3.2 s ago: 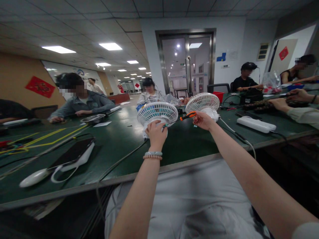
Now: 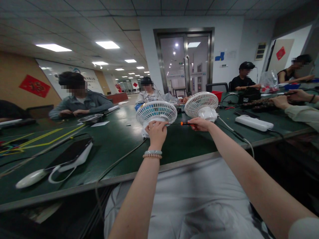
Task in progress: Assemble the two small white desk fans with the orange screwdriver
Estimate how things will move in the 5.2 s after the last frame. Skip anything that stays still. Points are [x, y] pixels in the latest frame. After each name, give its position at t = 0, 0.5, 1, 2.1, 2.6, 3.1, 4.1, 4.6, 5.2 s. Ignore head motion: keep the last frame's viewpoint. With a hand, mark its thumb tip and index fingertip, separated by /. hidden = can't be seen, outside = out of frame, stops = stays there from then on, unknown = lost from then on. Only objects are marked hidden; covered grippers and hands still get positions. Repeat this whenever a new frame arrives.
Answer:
white desk fan with blue blades: [157, 116] [157, 116] [157, 116] [157, 118] [156, 118] [160, 117] [163, 117] [163, 117] [156, 118]
orange and black screwdriver: [187, 123] [194, 117] [189, 127] [194, 130] stops
left hand: [166, 127]/[169, 124] [166, 127]/[168, 124] [166, 127]/[167, 122] [147, 128]/[142, 131] [148, 127]/[145, 131] [152, 124]/[147, 127] [166, 126]/[151, 120] [166, 127]/[151, 120] [157, 125]/[143, 126]
right hand: [188, 122]/[190, 125] [193, 114]/[194, 117] [190, 129]/[186, 127] unknown

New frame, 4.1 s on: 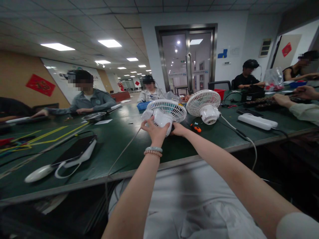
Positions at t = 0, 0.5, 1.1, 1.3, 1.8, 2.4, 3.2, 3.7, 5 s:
white desk fan with blue blades: [164, 115] [165, 115] [157, 116] [160, 116] [163, 114] [155, 114] stops
orange and black screwdriver: [196, 127] [196, 127] [196, 127] [196, 127] [196, 127] [196, 127] [194, 126] hidden [171, 125]
left hand: [168, 124]/[152, 117] [168, 125]/[152, 118] [159, 123]/[145, 124] [159, 122]/[146, 124] [157, 120]/[150, 122] [181, 113]/[179, 104] [197, 127]/[193, 125] [191, 126]/[191, 121] [202, 125]/[201, 123]
right hand: [170, 135]/[167, 126] [169, 135]/[168, 125] [168, 137]/[168, 130] [168, 136]/[167, 131] [171, 133]/[169, 133] [187, 117]/[186, 115] [200, 118]/[205, 104] stops

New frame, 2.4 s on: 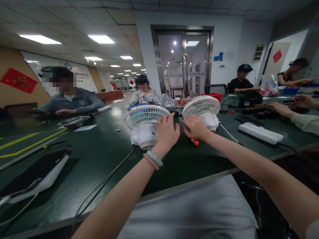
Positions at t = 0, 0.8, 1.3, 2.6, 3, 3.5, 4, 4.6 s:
orange and black screwdriver: [194, 141] [192, 138] hidden [165, 136] stops
left hand: [177, 125]/[175, 114] [196, 139]/[191, 136] [189, 138]/[189, 131] [202, 137]/[201, 133] [200, 137]/[198, 134] [199, 137]/[199, 129] [198, 137]/[199, 135] [194, 137]/[194, 138]
right hand: [184, 129]/[183, 126] [200, 128]/[205, 112] stops

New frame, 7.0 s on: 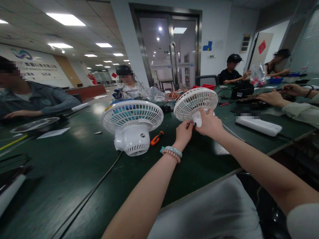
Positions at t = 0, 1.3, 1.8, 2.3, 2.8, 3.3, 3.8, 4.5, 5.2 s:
left hand: [193, 125]/[194, 123] [193, 127]/[196, 124] [191, 129]/[194, 123] [189, 135]/[192, 133] [189, 135]/[193, 136] [187, 131]/[191, 131] [191, 126]/[193, 125] stops
right hand: [196, 127]/[201, 110] [196, 127]/[200, 111] [196, 127]/[193, 121] [195, 125]/[194, 126] [196, 124]/[196, 126] [197, 124]/[196, 125] [197, 123]/[196, 124] stops

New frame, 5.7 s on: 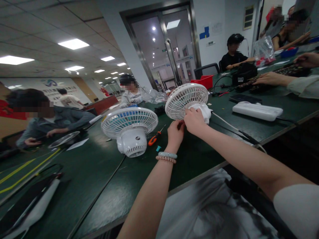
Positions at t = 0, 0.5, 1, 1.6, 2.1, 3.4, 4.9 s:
orange and black screwdriver: [155, 138] [155, 138] [149, 135] [162, 134] [163, 131] [163, 127] hidden
left hand: [183, 125]/[185, 123] [172, 129]/[173, 123] [162, 137]/[160, 134] [160, 138]/[161, 132] [161, 134]/[163, 131] [162, 131]/[164, 126] unknown

